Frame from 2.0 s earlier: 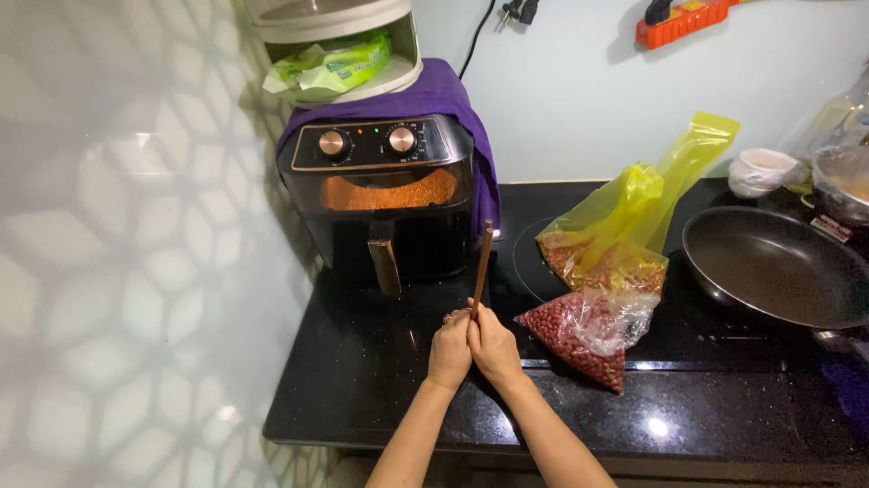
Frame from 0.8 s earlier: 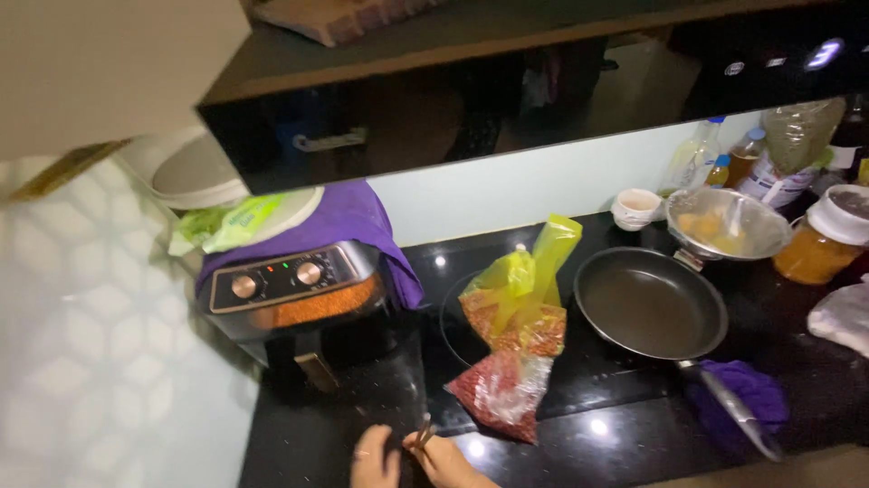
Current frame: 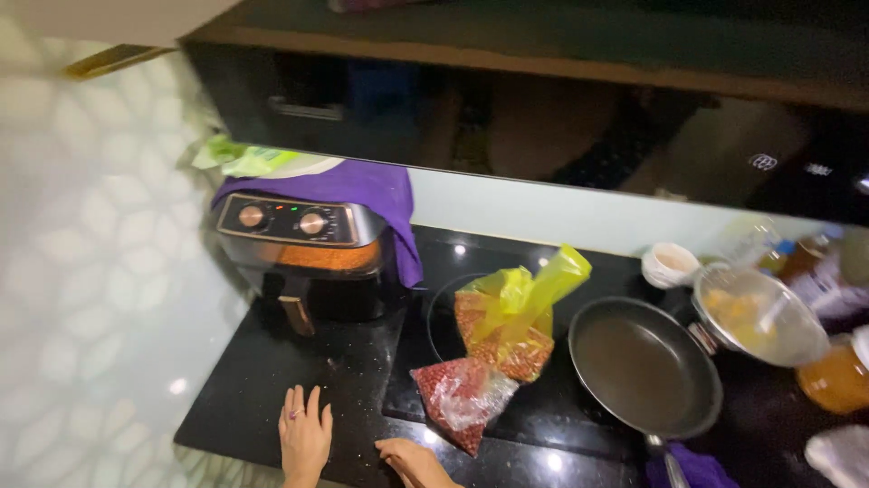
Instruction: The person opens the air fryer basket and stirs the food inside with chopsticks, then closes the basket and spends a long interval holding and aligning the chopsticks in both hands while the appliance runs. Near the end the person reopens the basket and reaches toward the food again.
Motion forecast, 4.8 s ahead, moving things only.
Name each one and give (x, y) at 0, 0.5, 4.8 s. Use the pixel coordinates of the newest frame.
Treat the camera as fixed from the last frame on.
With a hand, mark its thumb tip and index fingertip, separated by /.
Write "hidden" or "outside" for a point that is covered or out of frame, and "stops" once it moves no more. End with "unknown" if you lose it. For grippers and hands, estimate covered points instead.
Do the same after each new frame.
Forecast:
pair of brown wooden chopsticks: (415, 448) (436, 472) (339, 387)
left hand: (325, 405)/(311, 387) (328, 405)/(312, 387) (319, 384)/(315, 345)

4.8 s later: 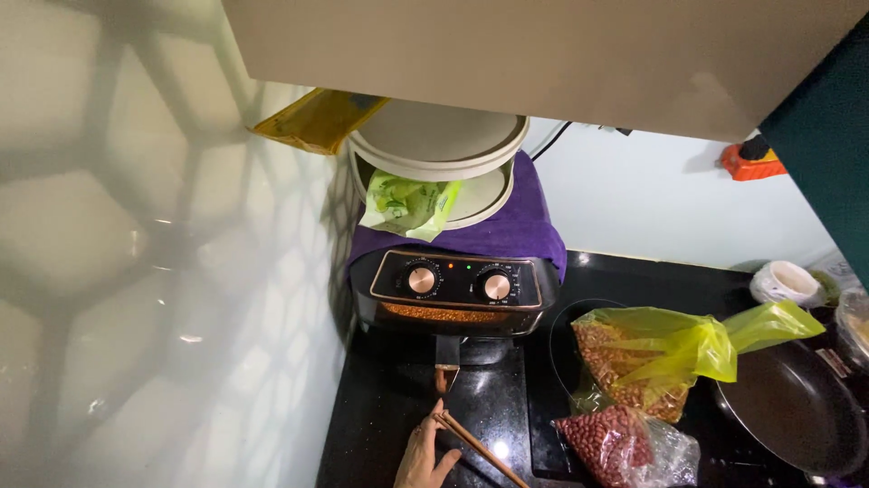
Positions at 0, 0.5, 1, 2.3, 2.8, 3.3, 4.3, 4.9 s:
pair of brown wooden chopsticks: (485, 453) (486, 469) (493, 473) (483, 472) (480, 476) (480, 475) (490, 479) (491, 477)
left hand: (458, 451)/(437, 401) (457, 447)/(453, 432) (466, 459)/(458, 445) (467, 459)/(458, 458) (468, 461)/(457, 463) (466, 459)/(458, 460) stops

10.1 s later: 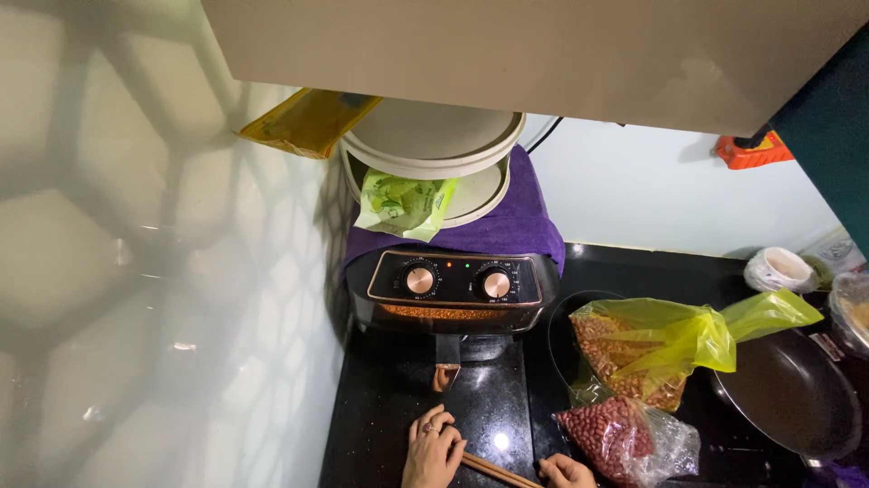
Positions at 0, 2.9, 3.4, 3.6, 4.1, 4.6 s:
pair of brown wooden chopsticks: (500, 472) hidden (467, 434) (467, 440) (481, 457) (484, 456)
left hand: (464, 442)/(455, 446) (456, 470)/(429, 450) (459, 432)/(452, 435) (441, 410)/(427, 404) (426, 418)/(419, 408) (428, 416)/(423, 411)

